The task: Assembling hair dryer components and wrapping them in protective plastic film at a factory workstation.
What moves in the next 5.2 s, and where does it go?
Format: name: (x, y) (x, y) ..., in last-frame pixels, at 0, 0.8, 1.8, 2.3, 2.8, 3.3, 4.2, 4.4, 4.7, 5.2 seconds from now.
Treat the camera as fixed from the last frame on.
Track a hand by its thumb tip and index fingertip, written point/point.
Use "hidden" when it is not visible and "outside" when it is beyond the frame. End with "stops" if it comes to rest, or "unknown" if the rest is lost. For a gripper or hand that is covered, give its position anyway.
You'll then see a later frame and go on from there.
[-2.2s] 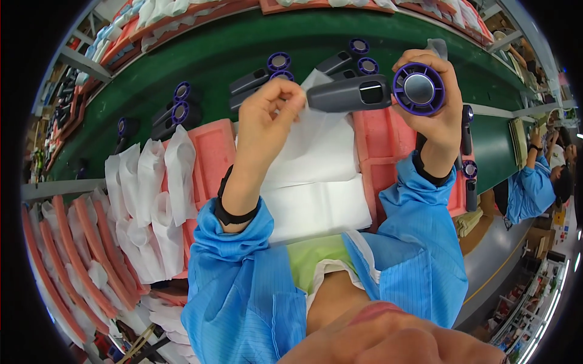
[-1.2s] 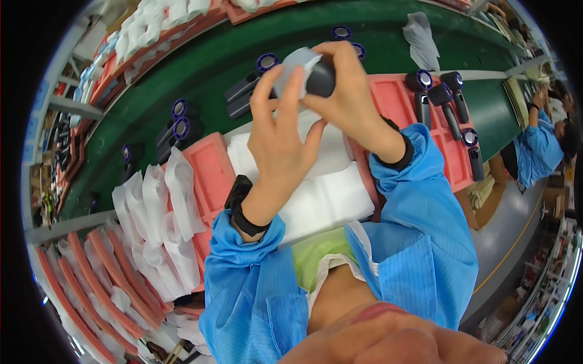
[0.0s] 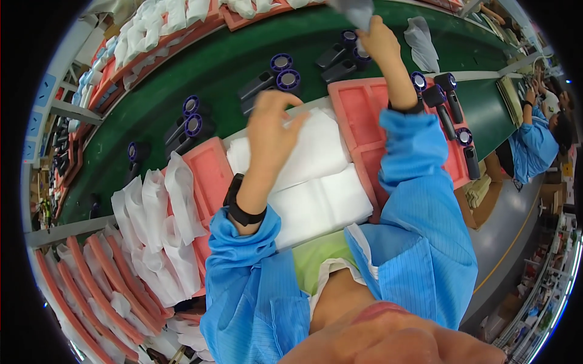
gray and purple hair dryer: (355, 11) hidden (402, 39) stops
gray and purple hair dryer: (344, 66) (375, 56) (302, 105) (296, 94) (281, 78) (306, 27) (356, 25) stops
gray and purple hair dryer: (336, 49) (336, 49) (336, 49) (336, 49) (336, 49) (336, 49) (336, 49) (336, 49) (322, 49) (335, 37)
translucent white protective sleeve: (353, 11) hidden (402, 39) stops
translucent white protective sleeve: (314, 146) (324, 148) (267, 91) (287, 90) (282, 72) (306, 27) (356, 25) stops
translucent white protective sleeve: hidden hidden hidden hidden hidden (290, 151) (329, 146) (323, 146) (325, 151) (313, 145)
left hand: (308, 118)/(296, 106) (331, 145)/(324, 140) (293, 113)/(291, 103) (303, 114)/(293, 79) (286, 112)/(254, 90) (247, 92)/(232, 89) (328, 140)/(323, 139) (322, 137)/(319, 137) (324, 144)/(320, 144) (315, 132)/(311, 131)
right hand: (357, 30)/(368, 24) (391, 63)/(391, 36) (300, 118)/(278, 75) (297, 111)/(301, 71) (304, 107)/(300, 75) (320, 60)/(321, 39) (382, 31)/(385, 26) (368, 38)/(369, 31) (328, 43)/(328, 25) (386, 39)/(385, 10)

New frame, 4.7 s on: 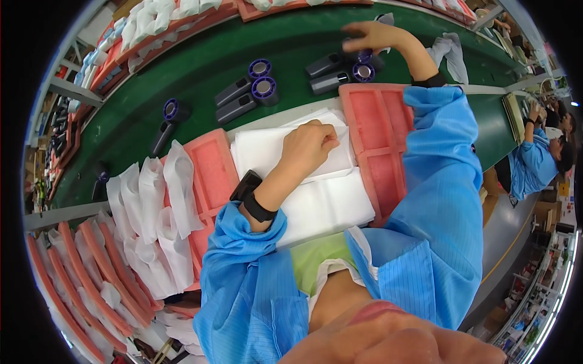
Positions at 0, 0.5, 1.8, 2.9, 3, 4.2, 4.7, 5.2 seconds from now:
gray and purple hair dryer: (357, 45) (386, 35) (273, 106) (333, 74) (333, 75) (318, 42) (368, 29) (368, 29)
gray and purple hair dryer: (330, 63) (330, 63) (330, 63) (330, 63) (330, 63) (330, 63) (330, 63) (380, 25)
translucent white protective sleeve: (335, 150) (325, 143) (306, 86) (310, 78) (308, 79) (316, 42) (368, 29) (368, 29)
translucent white protective sleeve: hidden hidden hidden hidden hidden (316, 147) (337, 150) (325, 145)
left hand: (334, 144)/(330, 143) (327, 130)/(324, 129) (315, 107)/(300, 66) (302, 100)/(275, 83) (301, 103)/(276, 87) (277, 86)/(255, 77) (338, 151)/(334, 143) (328, 130)/(324, 128)
right hand: (345, 42)/(346, 24) (409, 45)/(410, 16) (314, 117)/(321, 69) (318, 104)/(321, 82) (315, 106)/(317, 84) (335, 67)/(339, 52) (387, 56)/(379, 44) (393, 28)/(394, 13)

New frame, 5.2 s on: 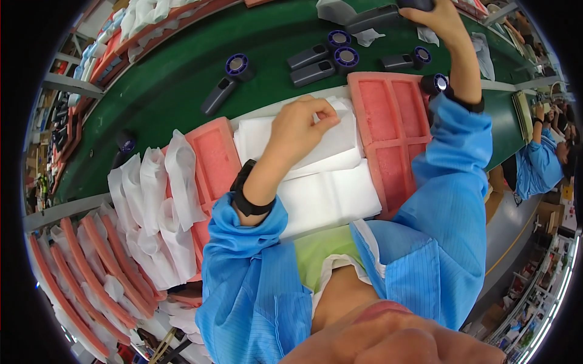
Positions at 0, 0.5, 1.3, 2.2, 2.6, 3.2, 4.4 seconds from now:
gray and purple hair dryer: (392, 13) (327, 95) (296, 91) (288, 22) (346, 18) stops
gray and purple hair dryer: (406, 60) (406, 60) (406, 60) (406, 60) (422, 36) (433, 19) (304, 90)
translucent white protective sleeve: (330, 136) (279, 98) (287, 74) (288, 22) (346, 18) stops
translucent white protective sleeve: hidden hidden hidden (311, 143) (351, 139) (333, 137) (271, 77)
left hand: (333, 121)/(329, 118) (284, 78)/(288, 82) (321, 103)/(301, 65) (275, 77)/(258, 72) (345, 142)/(342, 131) (334, 121)/(329, 117) (278, 76)/(279, 74)
right hand: (406, 16)/outside (326, 111)/(308, 59) (312, 117)/(318, 49) (302, 57)/(311, 40) (391, 32)/(390, 27) (441, 22)/(444, 8) (313, 97)/(296, 57)

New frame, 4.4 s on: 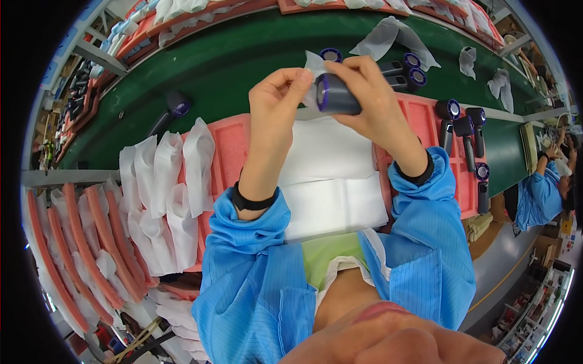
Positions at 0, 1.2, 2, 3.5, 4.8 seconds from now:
gray and purple hair dryer: (339, 94) (328, 80) (406, 41) stops
gray and purple hair dryer: (399, 66) (399, 66) (399, 66) (351, 83) (306, 52)
translucent white protective sleeve: (312, 77) (332, 77) (406, 41) stops
translucent white protective sleeve: hidden (342, 156) (363, 153) (335, 76) (304, 51)
left hand: (315, 79)/(315, 77) (338, 106)/(324, 98) (361, 153)/(356, 145) (353, 117)/(360, 103) (324, 83)/(316, 75)
right hand: (342, 104)/(334, 64) (335, 104)/(338, 76) (406, 51)/(403, 44) (344, 89)/(347, 46) (321, 80)/(330, 63)

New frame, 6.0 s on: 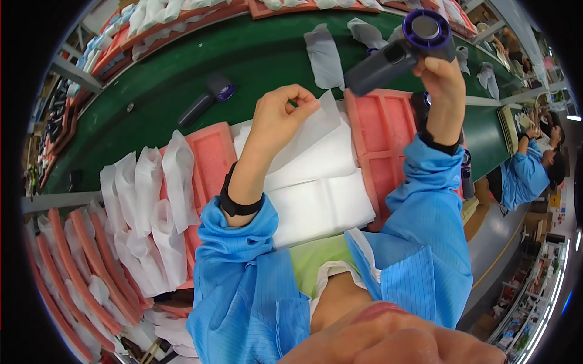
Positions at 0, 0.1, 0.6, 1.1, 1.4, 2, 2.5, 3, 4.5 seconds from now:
gray and purple hair dryer: (403, 53) (393, 60) (341, 78) (323, 95) (330, 83) (315, 86) (298, 73) (316, 61) (362, 55)
gray and purple hair dryer: (395, 65) (395, 65) (395, 65) (395, 65) (395, 65) (395, 65) (395, 65) (395, 65) (344, 81)
translucent white protective sleeve: (310, 129) (308, 125) (302, 90) (305, 72) (319, 74) (318, 74) (299, 73) (316, 61) (363, 55)
translucent white protective sleeve: hidden hidden hidden hidden hidden hidden hidden (329, 147) (308, 90)
left hand: (316, 106)/(310, 106) (312, 99)/(307, 100) (290, 78)/(293, 78) (304, 93)/(301, 89) (327, 107)/(327, 94) (312, 107)/(287, 72) (289, 95)/(276, 94) (336, 126)/(329, 115) (298, 84)/(298, 84)
right hand: (425, 61)/(411, 36) (418, 69)/(398, 32) (337, 104)/(332, 53) (321, 110)/(312, 74) (322, 96)/(322, 60) (308, 127)/(301, 82) (307, 118)/(307, 83) (314, 67)/(325, 63) (337, 108)/(333, 55)

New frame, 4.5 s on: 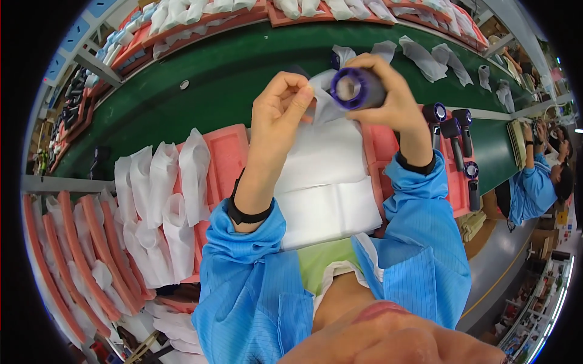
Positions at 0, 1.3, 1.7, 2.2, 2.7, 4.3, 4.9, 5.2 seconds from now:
gray and purple hair dryer: (357, 88) (309, 90) (316, 74) (307, 82) (347, 39) (369, 50) stops
gray and purple hair dryer: (296, 72) (296, 72) (296, 72) (296, 72) (296, 72) (372, 83) (378, 78) (411, 89)
translucent white protective sleeve: (324, 96) (309, 71) (325, 66) (311, 80) (347, 39) (369, 50) stops
translucent white protective sleeve: hidden hidden hidden hidden (335, 152) (335, 152) (348, 155) (336, 136)
left hand: (315, 89)/(315, 89) (329, 105)/(312, 66) (325, 93)/(290, 65) (305, 87)/(293, 84) (355, 127)/(344, 115) (308, 88)/(316, 84) (355, 151)/(349, 145) (339, 113)/(335, 114)
right hand: (350, 114)/(349, 64) (321, 118)/(334, 70) (330, 103)/(334, 78) (318, 117)/(318, 97) (355, 69)/(361, 56) (384, 97)/(383, 59) (390, 94)/(391, 55) (419, 101)/(425, 63)

